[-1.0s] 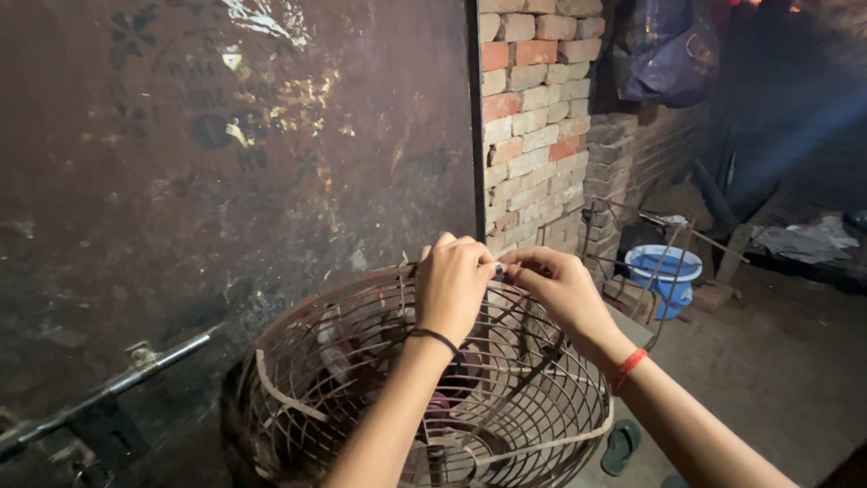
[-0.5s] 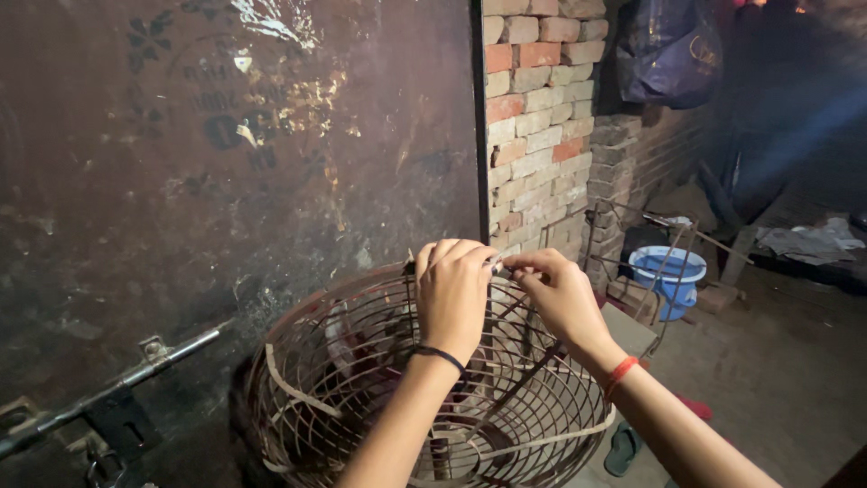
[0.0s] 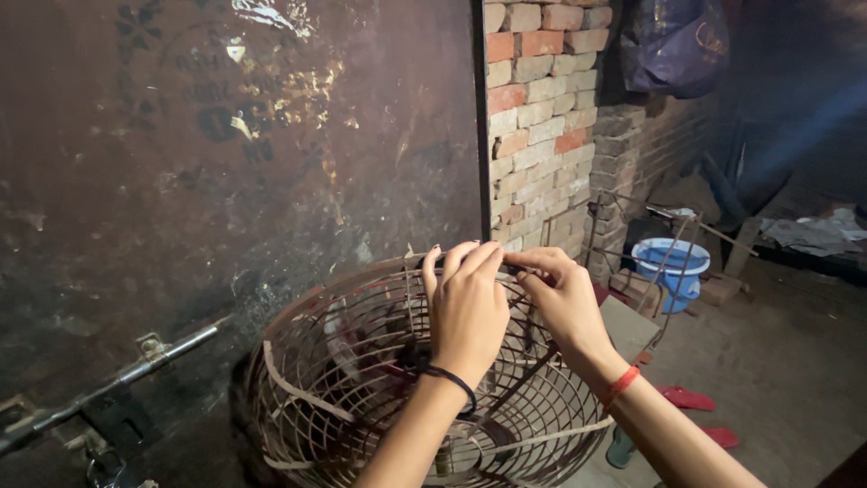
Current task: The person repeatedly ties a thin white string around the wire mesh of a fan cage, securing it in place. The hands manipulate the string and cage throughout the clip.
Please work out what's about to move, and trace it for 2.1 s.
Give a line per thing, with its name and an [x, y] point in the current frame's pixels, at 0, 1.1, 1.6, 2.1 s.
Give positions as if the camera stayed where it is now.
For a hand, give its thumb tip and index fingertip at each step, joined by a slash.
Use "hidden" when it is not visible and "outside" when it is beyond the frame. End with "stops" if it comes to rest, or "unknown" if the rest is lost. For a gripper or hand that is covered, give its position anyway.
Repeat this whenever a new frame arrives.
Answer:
left hand: [492, 280]/[499, 253] [494, 259]/[502, 246] [494, 263]/[503, 252] [502, 274]/[503, 252]
right hand: [522, 278]/[511, 258] [511, 268]/[515, 257] [507, 261]/[515, 252] [518, 266]/[519, 252]

